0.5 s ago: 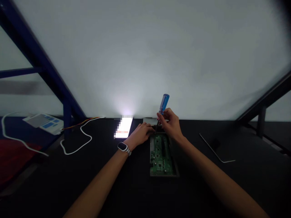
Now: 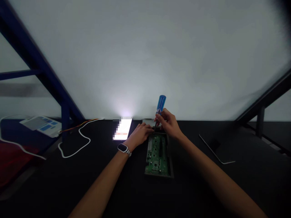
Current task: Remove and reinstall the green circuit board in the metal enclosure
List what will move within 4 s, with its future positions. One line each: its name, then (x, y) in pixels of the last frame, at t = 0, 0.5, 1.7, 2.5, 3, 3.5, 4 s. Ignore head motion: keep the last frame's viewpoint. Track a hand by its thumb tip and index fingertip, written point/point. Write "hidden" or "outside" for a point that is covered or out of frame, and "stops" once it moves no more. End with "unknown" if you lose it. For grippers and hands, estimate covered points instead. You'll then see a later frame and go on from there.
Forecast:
left hand: (150, 133)/(155, 134) (155, 129)/(158, 127) (155, 130)/(157, 128) stops
right hand: (157, 115)/(158, 117) (157, 116)/(154, 114) (156, 121)/(153, 121) (155, 120)/(158, 123) (154, 120)/(155, 120) stops

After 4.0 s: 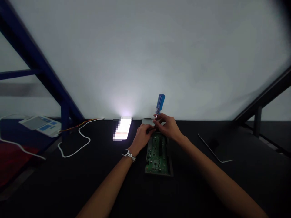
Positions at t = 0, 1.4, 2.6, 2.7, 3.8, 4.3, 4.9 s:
blue-handled screwdriver: (158, 111) (159, 111) (178, 127) (178, 127) (182, 130) (181, 130) (180, 132)
left hand: (155, 130)/(156, 130) (155, 131)/(157, 129) (149, 140)/(150, 138) (148, 142)/(149, 140) (151, 135)/(151, 133) (153, 133)/(152, 132) (152, 131)/(152, 128)
right hand: (155, 121)/(154, 119) (156, 122)/(153, 121) (168, 129)/(166, 131) (169, 129)/(167, 132) (172, 128)/(169, 131) stops

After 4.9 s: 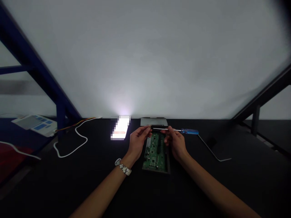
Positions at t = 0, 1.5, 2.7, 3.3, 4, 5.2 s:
blue-handled screwdriver: (178, 131) (181, 129) (168, 112) (161, 112) (161, 112) (159, 111)
green circuit board: (155, 152) (155, 152) (165, 155) (166, 154) (166, 154) (165, 151)
gray metal enclosure tray: (156, 153) (156, 153) (165, 155) (166, 155) (166, 155) (165, 151)
left hand: (150, 130)/(150, 128) (143, 132)/(146, 133) (155, 132)/(159, 129) (156, 130)/(158, 128) (157, 130)/(160, 128) (152, 132)/(154, 134)
right hand: (170, 127)/(166, 131) (172, 126)/(170, 131) (161, 119)/(159, 118) (155, 119)/(152, 119) (158, 118)/(157, 117) (158, 115)/(156, 115)

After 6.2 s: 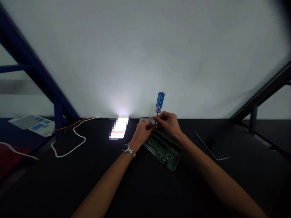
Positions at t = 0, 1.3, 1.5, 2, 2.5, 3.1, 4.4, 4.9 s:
blue-handled screwdriver: (158, 110) (157, 110) (157, 109) (159, 109) (157, 109) (157, 109) (177, 119) (178, 123)
left hand: (156, 127)/(155, 128) (155, 128)/(156, 126) (154, 128)/(155, 127) (154, 129)/(156, 123) (155, 128)/(155, 127) (155, 129)/(156, 127) (151, 141)/(150, 139) (149, 136)/(150, 138)
right hand: (155, 118)/(157, 120) (154, 118)/(153, 121) (154, 120)/(153, 119) (155, 119)/(153, 120) (154, 119)/(155, 121) (154, 120)/(155, 121) (167, 124)/(167, 125) (164, 127)/(167, 128)

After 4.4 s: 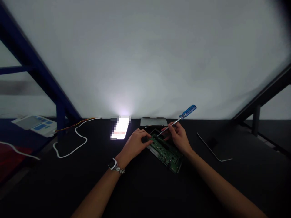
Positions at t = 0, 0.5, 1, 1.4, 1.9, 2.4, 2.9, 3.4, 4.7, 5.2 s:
blue-handled screwdriver: (179, 119) (180, 124) (181, 125) (184, 125) (183, 125) (182, 125) (176, 125) (165, 130) stops
green circuit board: (165, 152) (165, 152) (165, 152) (165, 152) (165, 152) (165, 152) (165, 151) (158, 155) (156, 151) (151, 153)
gray metal enclosure tray: (165, 152) (165, 152) (165, 152) (165, 152) (165, 152) (165, 152) (165, 151) (159, 156) (158, 152) (158, 155)
left hand: (153, 142)/(152, 139) (151, 137)/(152, 138) (150, 133)/(151, 133) (147, 127)/(148, 128) (144, 133)/(147, 132) (143, 132)/(146, 133) (149, 138)/(151, 136) (150, 133)/(153, 133) (148, 132)/(152, 131) (152, 131)/(151, 134)
right hand: (169, 125)/(169, 125) (166, 128)/(169, 128) (169, 125)/(172, 128) (173, 124)/(175, 127) (172, 124)/(173, 127) (171, 124)/(172, 127) (168, 128)/(171, 131) (164, 135)/(168, 140) (156, 145)/(160, 147) (152, 145)/(154, 146)

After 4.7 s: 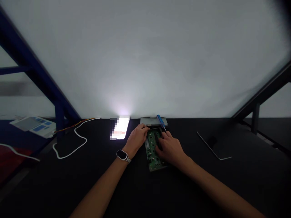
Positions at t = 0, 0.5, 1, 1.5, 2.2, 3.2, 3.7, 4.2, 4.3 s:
green circuit board: (156, 151) (151, 153) (155, 140) (158, 135) (156, 137) (158, 132) (159, 139) stops
left hand: (148, 131)/(152, 130) (151, 131)/(150, 134) (153, 130)/(157, 126) (158, 146)/(160, 125) (152, 140)/(156, 123) (147, 132)/(146, 117) (156, 134)/(153, 122) (148, 126)/(153, 129) (148, 126)/(152, 129)
right hand: (156, 145)/(160, 146) (152, 145)/(154, 145) (156, 137)/(160, 143) (160, 139)/(159, 136) (162, 142)/(160, 142) (167, 136)/(163, 132) (162, 138)/(163, 135) (165, 136)/(171, 132) (166, 135)/(172, 132)

